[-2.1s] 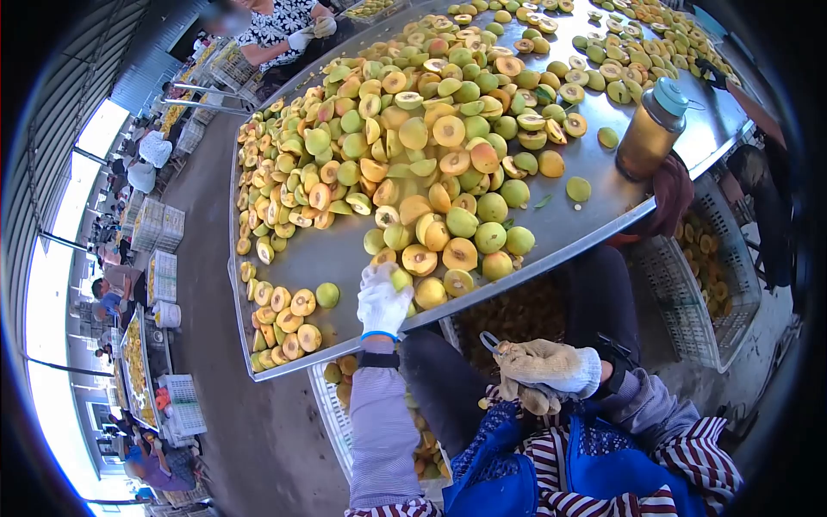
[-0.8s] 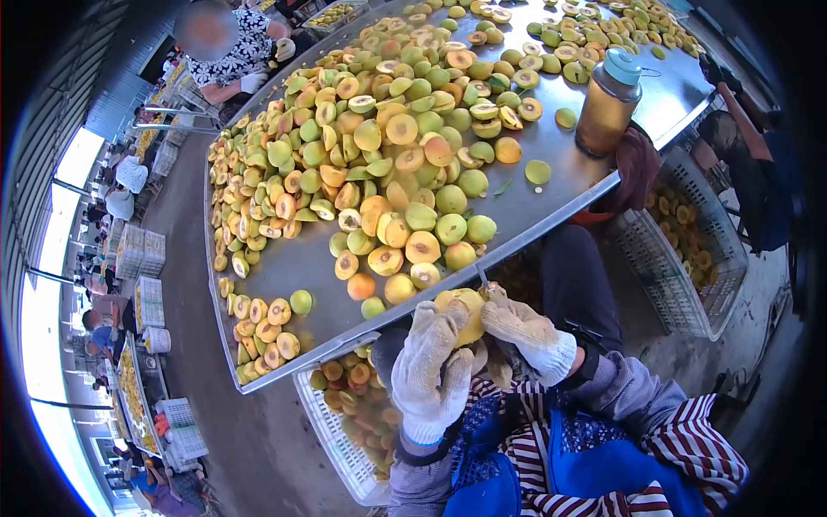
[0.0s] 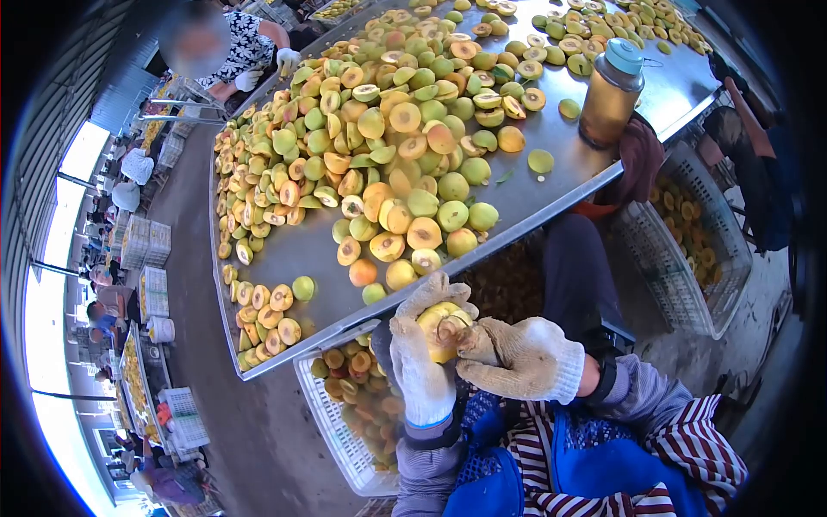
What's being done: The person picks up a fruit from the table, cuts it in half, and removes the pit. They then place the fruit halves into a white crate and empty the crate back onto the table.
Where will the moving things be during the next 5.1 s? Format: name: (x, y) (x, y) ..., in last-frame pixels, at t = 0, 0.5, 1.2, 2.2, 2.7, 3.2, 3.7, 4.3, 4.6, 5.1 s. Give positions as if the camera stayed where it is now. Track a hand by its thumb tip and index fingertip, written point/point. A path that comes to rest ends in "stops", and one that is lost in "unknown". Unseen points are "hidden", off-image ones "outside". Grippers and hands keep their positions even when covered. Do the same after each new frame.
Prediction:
metal loop pitting tool: (452, 331) (467, 345) (489, 363) (467, 328) (451, 319) (466, 331) (497, 328) (494, 327) stops
yellow-green peach half: (443, 331) (466, 328) (490, 336) hidden hidden hidden hidden hidden hidden hidden
orange peach half with red blush: (401, 274) (401, 274) (401, 274) (395, 266) (431, 311) (461, 315) (476, 302) (481, 303) stops
left hand: (389, 325)/(437, 283) (429, 302)/(465, 286) (473, 339)/(487, 305) (409, 266)/(379, 262) (390, 290)/(425, 269) (436, 318)/(438, 281) (485, 309)/(464, 266) (489, 285)/(484, 255) (502, 276)/(496, 253) (483, 285)/(486, 265)
right hand: (466, 377)/(469, 342) (475, 388)/(476, 395) (506, 391)/(512, 413) (480, 366)/(492, 380) (458, 358)/(450, 349) (472, 377)/(486, 392) (498, 363)/(512, 387) (497, 353)/(509, 379) (510, 352)/(515, 375) (489, 363)/(500, 375)

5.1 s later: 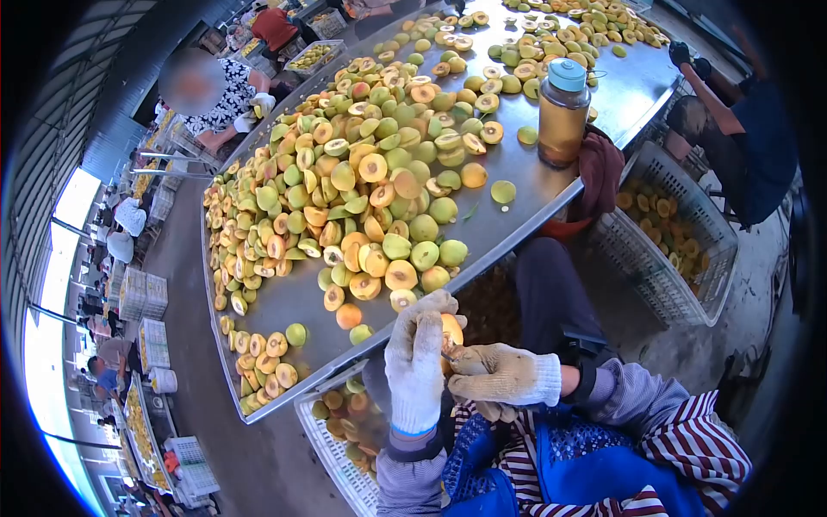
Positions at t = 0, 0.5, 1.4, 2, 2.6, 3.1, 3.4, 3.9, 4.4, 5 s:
metal loop pitting tool: (448, 352) (444, 358) (436, 370) (444, 374) (440, 366) (415, 375) (390, 403) (390, 426) (410, 398) (427, 355)
orange peach half with red blush: (448, 332) (448, 340) (446, 352) (469, 347) (433, 309) (368, 315) stops
left hand: (434, 316)/(440, 298) (458, 312)/(454, 295) (414, 357)/(427, 321) (411, 362)/(435, 321) (357, 319)/(384, 298) (349, 410)/(338, 405) (400, 454)/(399, 452) (426, 450)/(425, 449) (408, 431)/(423, 421) (418, 425)/(432, 421)
right hand: (449, 383)/(465, 394) (470, 384)/(485, 405) (460, 389)/(478, 416) (466, 398)/(485, 420) (480, 381)/(477, 398) (434, 391)/(413, 372) (411, 410)/(395, 406) (395, 427)/(414, 438) (423, 403)/(431, 416) (441, 373)/(453, 376)

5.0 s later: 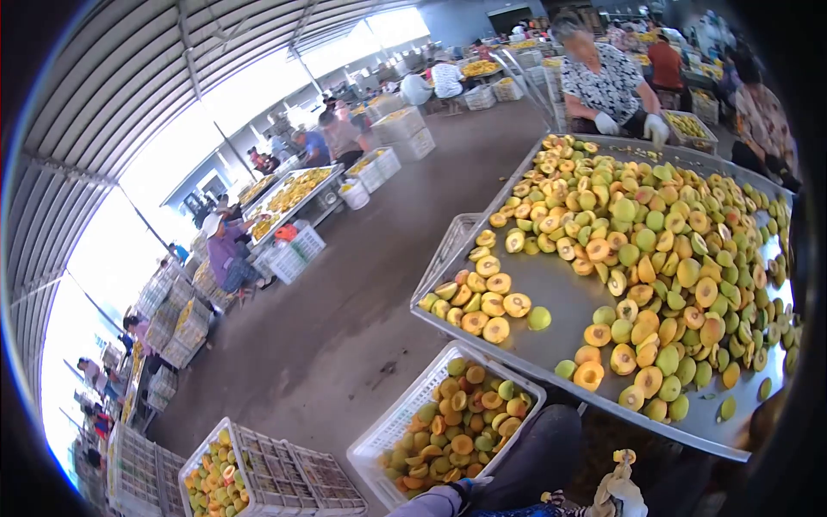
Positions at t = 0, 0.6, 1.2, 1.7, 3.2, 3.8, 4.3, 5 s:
metal loop pitting tool: (624, 458) (624, 463) (560, 482) (550, 492) (654, 455) (644, 464) (649, 475) (643, 485)
yellow peach half: (623, 358) (623, 358) (623, 358) (623, 358) (638, 407) (645, 457) (656, 463) (672, 469)
left hand: (503, 467)/(507, 474) (506, 463)/(508, 458) (586, 389)/(574, 384) (587, 390)/(572, 384) (660, 403)/(659, 382) (667, 436)/(671, 423) (675, 453)/(676, 432) (684, 477)/(694, 445)
right hand: (614, 477)/(615, 487) (606, 490)/(599, 493) (531, 514)/(525, 516) (518, 516)/outside (638, 482)/(637, 474) (629, 492)/(624, 483) (638, 496)/outside (644, 502)/outside

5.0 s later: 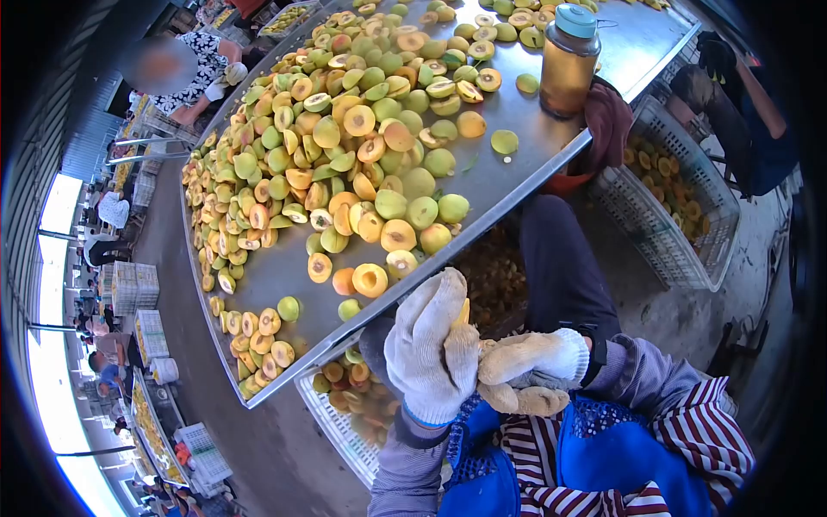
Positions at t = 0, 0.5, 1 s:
metal loop pitting tool: (459, 354) (466, 362) (460, 334)
yellow peach half: (463, 314) (470, 339) hidden
left hand: (470, 329)/(446, 280) (413, 336)/(459, 295) (368, 279)/(351, 265)
right hand: (483, 365)/(505, 402) (486, 375)/(512, 403) (491, 354)/(486, 386)

